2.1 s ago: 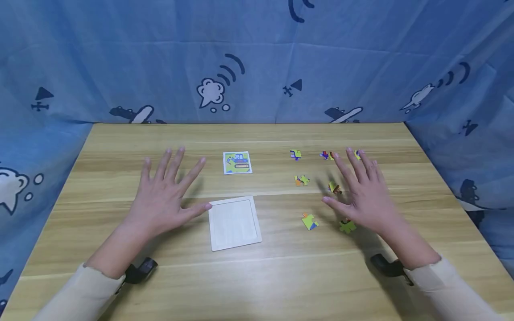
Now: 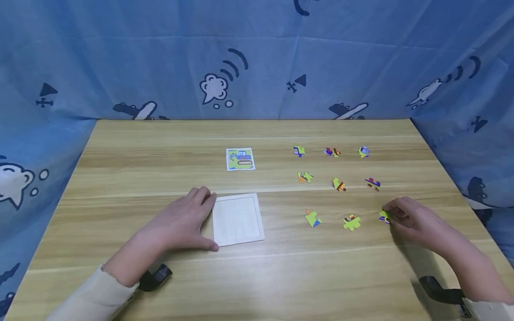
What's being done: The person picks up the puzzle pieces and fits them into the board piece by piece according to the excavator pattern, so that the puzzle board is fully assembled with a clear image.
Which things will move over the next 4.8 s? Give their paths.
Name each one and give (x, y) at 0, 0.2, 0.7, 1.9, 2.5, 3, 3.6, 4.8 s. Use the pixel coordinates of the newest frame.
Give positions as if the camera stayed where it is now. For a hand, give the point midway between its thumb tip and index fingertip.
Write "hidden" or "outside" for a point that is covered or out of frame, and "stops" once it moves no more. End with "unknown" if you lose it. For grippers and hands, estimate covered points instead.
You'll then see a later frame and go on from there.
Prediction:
white square puzzle board: (238, 218) (237, 219) (242, 212) (260, 216) (267, 221) stops
green corner puzzle piece with excavator arm: (385, 217) (387, 216) (388, 215) (330, 201) (262, 208) (252, 207) stops
left hand: (225, 221) (226, 220) (231, 214) (248, 216) (255, 220) stops
right hand: (396, 219) (397, 216) (396, 218) (344, 204) (276, 209) (265, 209) (264, 209) (300, 182)

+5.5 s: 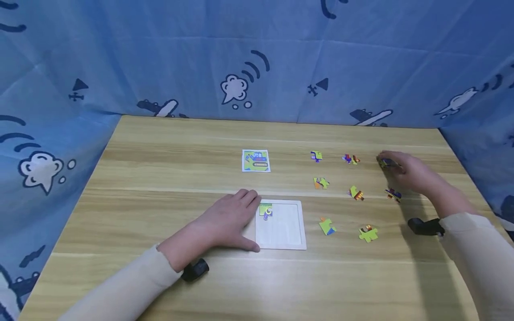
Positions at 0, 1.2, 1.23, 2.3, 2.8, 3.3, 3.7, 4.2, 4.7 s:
green puzzle piece with blue cab window: (385, 162) (385, 165) (384, 165) (304, 194) (279, 211) stops
right hand: (394, 163) (396, 168) (396, 168) (318, 198) (291, 216) (291, 214) (290, 214) (290, 214) (301, 198)

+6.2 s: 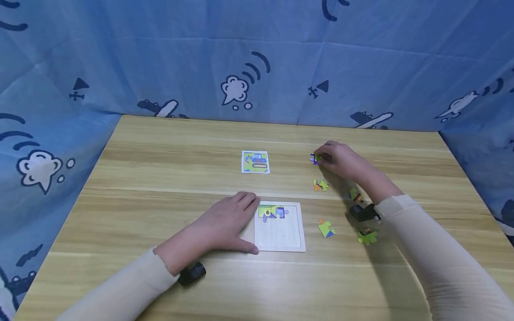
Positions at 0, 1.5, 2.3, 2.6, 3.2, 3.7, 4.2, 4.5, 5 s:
green corner puzzle piece with purple window: (316, 159) (292, 214) stops
right hand: (325, 160) (304, 216) (301, 217) (301, 217) (301, 216) (301, 216) (325, 192) (330, 188) (331, 187)

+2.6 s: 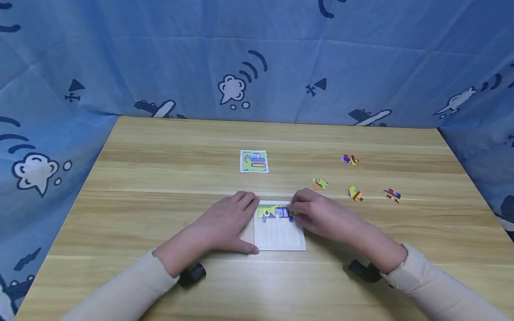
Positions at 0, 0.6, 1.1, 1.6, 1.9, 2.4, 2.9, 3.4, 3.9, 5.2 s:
green puzzle piece with orange patch: (320, 184) (320, 184) (320, 184) (320, 184) (321, 183) (321, 182) (314, 185) (281, 210) (263, 224) (263, 223)
right hand: (300, 216) (300, 215) (301, 215) (324, 191) (329, 187) (330, 185) (322, 188) (290, 212) (275, 226) (275, 228)

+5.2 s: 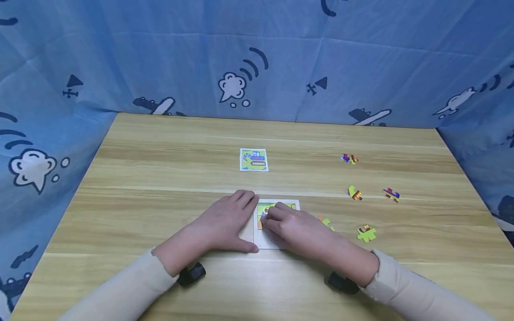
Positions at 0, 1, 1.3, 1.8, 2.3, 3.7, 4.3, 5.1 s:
purple, red and green center puzzle piece: (349, 159) (349, 159) (349, 159) (349, 159) (349, 159) (349, 159) (353, 163) (358, 167)
right hand: (275, 227) (277, 226) (294, 215) (332, 209) (371, 197) (365, 167) (359, 165) (365, 170)

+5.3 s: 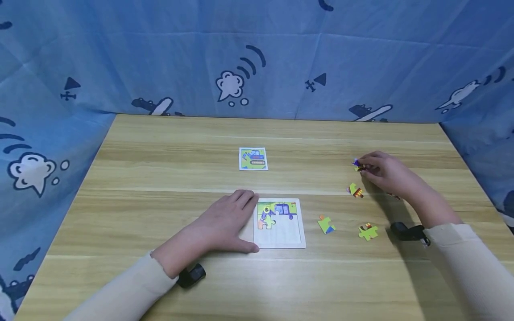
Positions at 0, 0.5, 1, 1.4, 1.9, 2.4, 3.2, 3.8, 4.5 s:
purple, red and green center puzzle piece: (360, 166) (360, 168) (357, 169) (334, 178) (298, 209) (282, 226) (279, 224) stops
right hand: (368, 168) (369, 171) (366, 172) (345, 182) (311, 211) (292, 226) (288, 224) (288, 224) (327, 199)

